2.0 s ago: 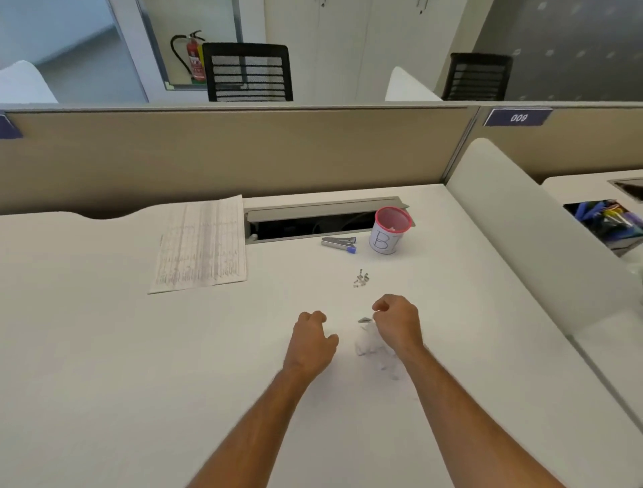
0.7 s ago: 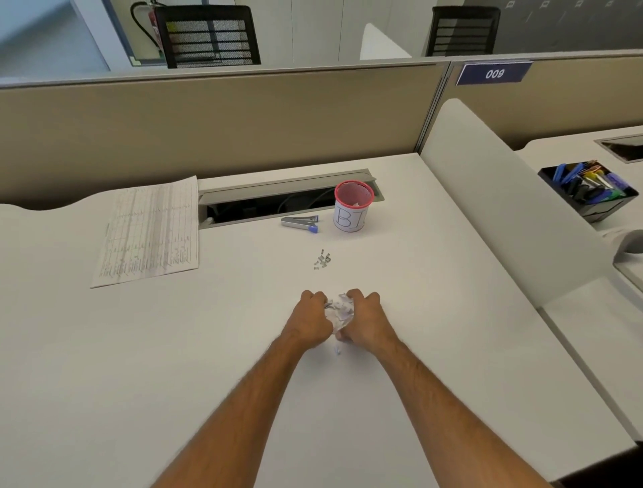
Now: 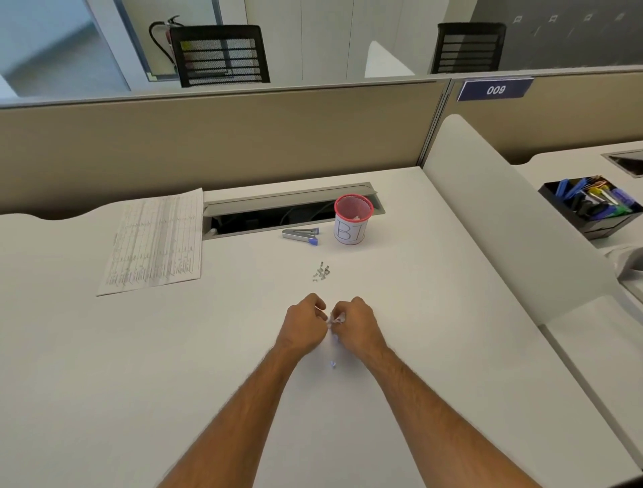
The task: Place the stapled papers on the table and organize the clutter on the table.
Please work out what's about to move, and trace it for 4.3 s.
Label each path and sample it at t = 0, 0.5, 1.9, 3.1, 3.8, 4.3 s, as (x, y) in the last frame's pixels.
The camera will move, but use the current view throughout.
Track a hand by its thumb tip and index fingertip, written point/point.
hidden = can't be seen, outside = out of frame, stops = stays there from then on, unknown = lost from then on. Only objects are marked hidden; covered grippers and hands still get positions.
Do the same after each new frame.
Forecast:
torn white paper scraps: (336, 319) (343, 287) (349, 214) (344, 319) (334, 321) (328, 314)
left hand: (312, 319)/(321, 309) (294, 301)/(309, 296) (278, 276)/(286, 272) (334, 354)/(321, 334) (305, 321)/(308, 310) (297, 318)/(307, 307)
right hand: (335, 326)/(333, 324) (350, 293)/(343, 288) (351, 199)/(357, 194) (348, 321)/(342, 311) (332, 335)/(327, 312) (330, 309)/(332, 313)

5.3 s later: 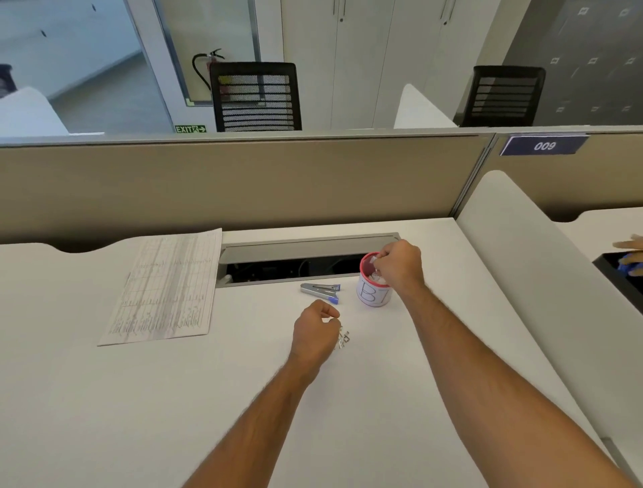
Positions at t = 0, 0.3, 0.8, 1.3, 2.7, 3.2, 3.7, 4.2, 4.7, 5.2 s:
left hand: (327, 320)/(335, 313) (319, 315)/(324, 307) (314, 323)/(317, 311) (312, 349)/(317, 333) (309, 345)/(320, 326) (310, 344)/(323, 329) (318, 330)/(327, 317) (310, 325)/(320, 313) (320, 344)/(328, 333) (336, 347)/(330, 332)
right hand: (373, 259)/(380, 260) (372, 256)/(380, 254) (375, 257)/(381, 254) (350, 327)/(337, 314) (338, 336)/(337, 329) (342, 336)/(345, 329) (368, 279)/(365, 278) (369, 261)/(371, 260) (354, 299)/(341, 301) (356, 341)/(340, 334)

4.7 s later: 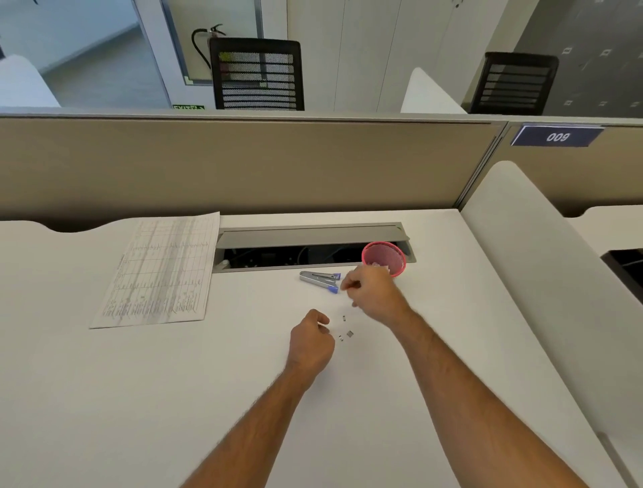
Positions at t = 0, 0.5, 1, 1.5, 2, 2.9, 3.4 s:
left hand: (319, 334)/(328, 323) (336, 338)/(330, 322) (306, 345)/(311, 323) (307, 344)/(311, 319) (312, 332)/(320, 312) (308, 316)/(315, 302) (304, 317)/(311, 302)
right hand: (356, 289)/(342, 291) (356, 332)/(340, 324) (343, 334)/(341, 319) (341, 332)/(341, 332) (373, 298)/(369, 304) (373, 256)/(380, 252) (377, 248)/(378, 250)

